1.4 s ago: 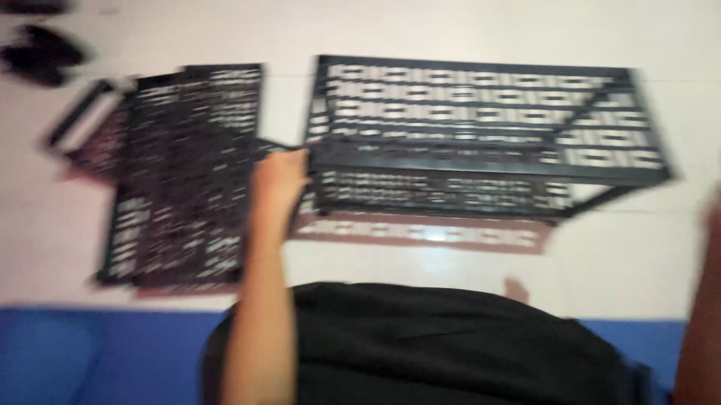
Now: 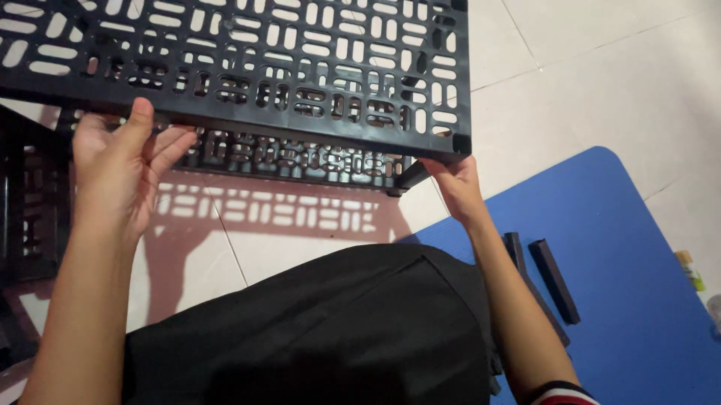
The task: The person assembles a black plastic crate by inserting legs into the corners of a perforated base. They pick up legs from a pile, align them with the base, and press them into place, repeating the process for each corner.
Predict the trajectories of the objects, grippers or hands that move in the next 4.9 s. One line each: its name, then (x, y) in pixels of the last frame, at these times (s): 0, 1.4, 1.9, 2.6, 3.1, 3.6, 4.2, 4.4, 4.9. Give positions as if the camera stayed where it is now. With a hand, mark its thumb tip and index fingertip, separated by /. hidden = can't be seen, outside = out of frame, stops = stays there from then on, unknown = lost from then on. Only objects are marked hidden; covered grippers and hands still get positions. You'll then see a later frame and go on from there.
black perforated plastic rack: (237, 79) (334, 79) (352, 78) (327, 68) (384, 47) (362, 81) (280, 122) (291, 121) (278, 109)
left hand: (143, 99)/(142, 95) (124, 104)/(164, 109) (159, 132)/(169, 112) (223, 185)/(263, 169) (259, 171)/(264, 154) (50, 71)/(85, 65) (70, 87)/(76, 98) (72, 88)/(73, 102) (47, 90)/(25, 97)
right hand: (425, 160)/(429, 143) (427, 131)/(448, 83) (412, 107)/(440, 43) (404, 202)/(354, 173) (398, 108)/(411, 37) (425, 150)/(393, 92) (333, 157)/(320, 106) (357, 141)/(345, 92) (508, 65)/(490, 85)

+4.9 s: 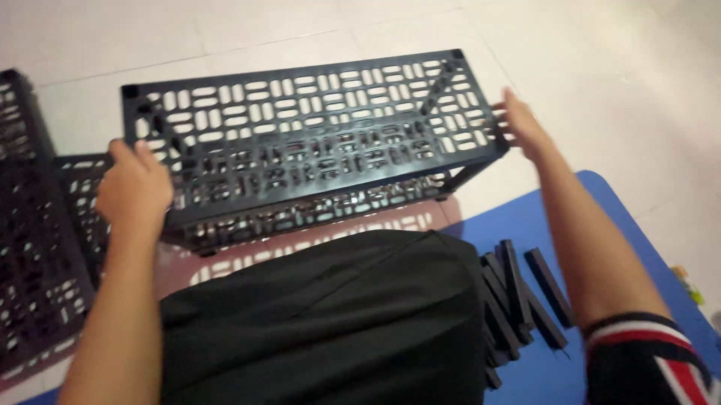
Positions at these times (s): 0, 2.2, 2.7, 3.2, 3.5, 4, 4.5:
black perforated plastic rack: (315, 146) (356, 159) (323, 177) (312, 170) (318, 166) (330, 157) (325, 152)
left hand: (143, 144)/(123, 151) (146, 51)/(145, 72) (139, 53)/(135, 75) (138, 49)/(130, 65) (137, 52)/(130, 67) (221, 82)/(207, 58) (351, 167)/(323, 135)
right hand: (509, 94)/(494, 112) (474, 149)/(484, 159) outside (414, 50)/(414, 72) (418, 38)/(418, 45) (430, 118)/(432, 94) (499, 238)/(485, 234)

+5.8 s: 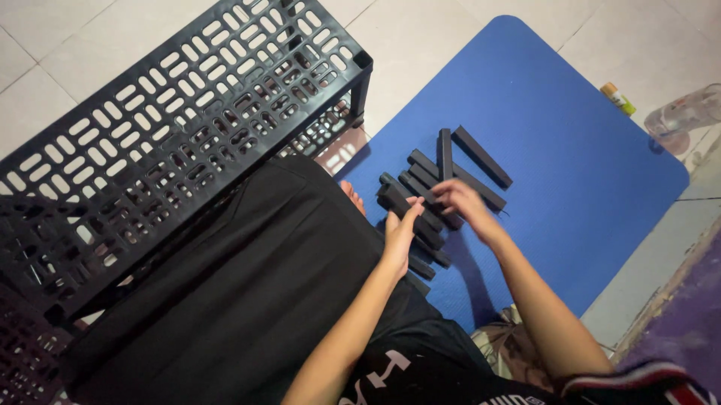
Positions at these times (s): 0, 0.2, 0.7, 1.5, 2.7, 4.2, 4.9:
black square plastic leg: (408, 219) (402, 228) (406, 231) (351, 244) (85, 302) outside outside
black square plastic leg: (416, 217) (410, 222) (413, 227) (354, 243) (63, 249) (114, 235) outside
black square plastic leg: (446, 161) (444, 165) (423, 215) (361, 238) (93, 195) stops
black square plastic leg: (482, 156) (482, 156) (482, 156) (480, 106) (243, 122) stops
left hand: (415, 207)/(416, 200) (413, 203)/(417, 200) (430, 211)/(426, 202) (372, 224)/(367, 208) (33, 330)/(25, 306) outside outside
right hand: (437, 204)/(438, 190) (441, 188)/(455, 186) (458, 189)/(457, 187) (466, 132)/(477, 126) (142, 322)/(122, 302) (158, 228)/(124, 210) outside

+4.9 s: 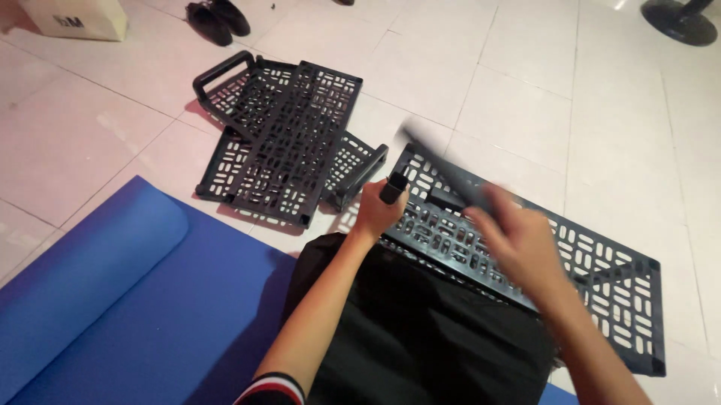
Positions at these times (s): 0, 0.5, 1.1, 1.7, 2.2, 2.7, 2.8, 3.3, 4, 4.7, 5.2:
black square plastic leg: (451, 174) (433, 194) (457, 249) (458, 83) (428, 102) (431, 106) (424, 106) (423, 108) (426, 112) (446, 130) (446, 130)
black square plastic leg: (453, 202) (453, 202) (453, 202) (453, 202) (453, 202) (453, 202) (470, 199) (508, 49) (462, 92) (521, 230) (562, 249)
left hand: (408, 184)/(402, 194) (405, 181)/(399, 193) (422, 276)/(424, 255) (491, 94)/(477, 99) (447, 88)/(436, 97) (449, 98)/(440, 108) (445, 98)/(437, 108) (442, 103)/(433, 115) (443, 108)/(438, 117) (396, 108)/(394, 84) (581, 200)/(585, 197)
right hand: (475, 210)/(484, 191) (457, 228)/(464, 210) (472, 277)/(471, 267) (485, 217)/(496, 197) (479, 217)/(493, 194) (475, 215)/(489, 194) (483, 213)/(495, 194) (554, 91)/(551, 79) (480, 116)/(486, 108) (511, 254)/(507, 249) (550, 285)/(561, 263)

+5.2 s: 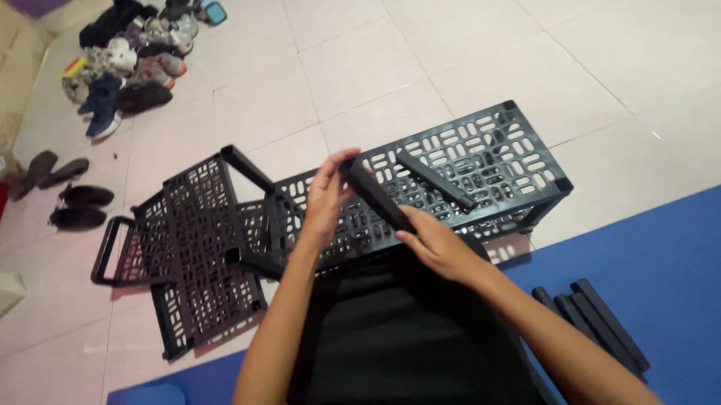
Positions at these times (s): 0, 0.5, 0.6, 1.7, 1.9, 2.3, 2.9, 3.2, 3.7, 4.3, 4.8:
black square plastic leg: (377, 199) (359, 190) (369, 188) (543, 151) (554, 158) (557, 164) stops
black square plastic leg: (435, 180) (443, 177) (446, 182) (598, 176) (600, 183) (643, 152) (584, 174) outside outside (586, 191) outside
left hand: (339, 164)/(359, 148) (335, 166)/(365, 172) (346, 165)/(375, 170) (577, 141)/(563, 153) (584, 151)/(571, 156) (579, 160)/(567, 165) (578, 164)/(566, 169) (579, 166)/(564, 173) stops
right hand: (398, 230)/(395, 205) (457, 199)/(468, 179) (466, 201)/(480, 186) (587, 203)/(579, 204) (600, 214)/(596, 213) (625, 215)/(652, 195) (618, 219)/(627, 210) (717, 219)/(702, 209) (649, 225)/(655, 218) (604, 250)/(624, 253) (678, 215)/(658, 202)

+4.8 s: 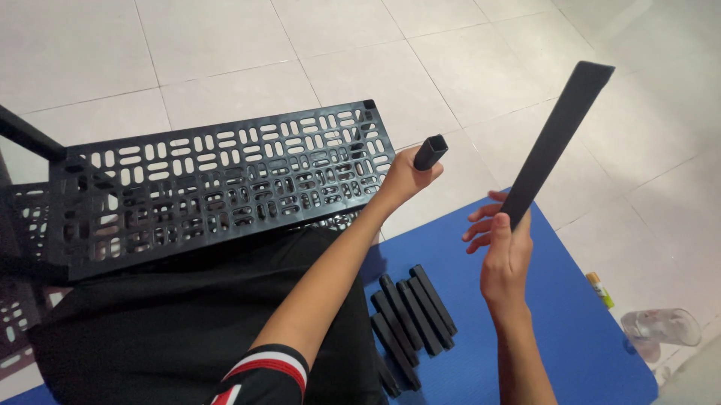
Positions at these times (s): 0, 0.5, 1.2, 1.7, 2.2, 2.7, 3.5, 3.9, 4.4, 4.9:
black perforated plastic rack: (228, 189) (228, 189) (228, 189) (228, 189) (256, 167) (236, 103) (178, 127) (183, 132) stops
black square plastic leg: (422, 161) (424, 160) (424, 160) (422, 161) (434, 171) (296, 156) (62, 211) stops
black square plastic leg: (554, 146) (574, 140) (461, 153) (457, 156) (489, 173) (443, 212) (255, 145) (243, 151) (234, 156) (223, 159)
left hand: (438, 165)/(427, 165) (439, 165)/(428, 167) (438, 166)/(429, 164) (439, 165)/(431, 168) (447, 180)/(435, 182) (318, 154)/(308, 156) (91, 184)/(85, 208) stops
right hand: (504, 211)/(491, 199) (530, 204)/(512, 192) (460, 193)/(474, 202) (456, 195)/(463, 212) (478, 206)/(468, 215) (444, 238)/(435, 228) (237, 121)/(246, 123) (236, 119)/(240, 121) (215, 125)/(226, 129) (201, 124)/(212, 133)

